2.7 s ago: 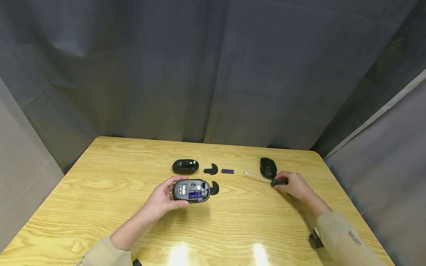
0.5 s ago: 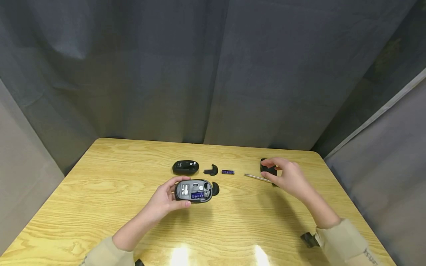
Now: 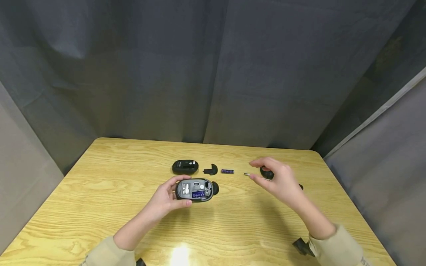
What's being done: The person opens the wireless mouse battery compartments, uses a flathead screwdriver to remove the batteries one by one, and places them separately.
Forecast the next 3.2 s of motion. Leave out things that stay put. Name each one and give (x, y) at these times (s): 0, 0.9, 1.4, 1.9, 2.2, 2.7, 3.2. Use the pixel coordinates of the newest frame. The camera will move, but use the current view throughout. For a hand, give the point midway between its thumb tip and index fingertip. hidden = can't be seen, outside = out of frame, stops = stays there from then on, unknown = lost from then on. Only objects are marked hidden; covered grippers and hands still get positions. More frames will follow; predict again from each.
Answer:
black wireless mouse: (194, 190) (198, 190) (200, 191) (201, 192) (201, 191) (198, 189) (189, 183)
blue AA battery: (199, 194) (202, 194) (205, 196) (207, 196) (208, 196) (214, 191) (227, 183)
right hand: (255, 170) (224, 189) (220, 195) (219, 195) (222, 193) (228, 188) (239, 182)

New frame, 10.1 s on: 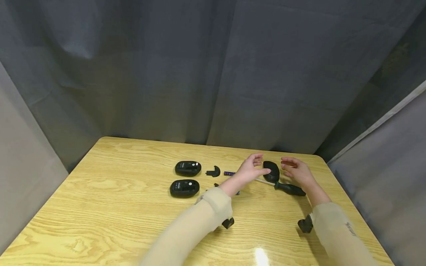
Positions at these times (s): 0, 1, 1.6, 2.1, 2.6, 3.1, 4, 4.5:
black wireless mouse: (271, 171) (271, 172) (271, 172) (271, 171) (272, 168) (272, 164) (272, 157) (268, 155)
left hand: (272, 161) (271, 171) (277, 175) (279, 172) (278, 171) (277, 168) (273, 159) (269, 156)
right hand: (285, 160) (283, 165) (282, 165) (282, 164) (283, 163) (284, 160) (283, 155) (280, 153)

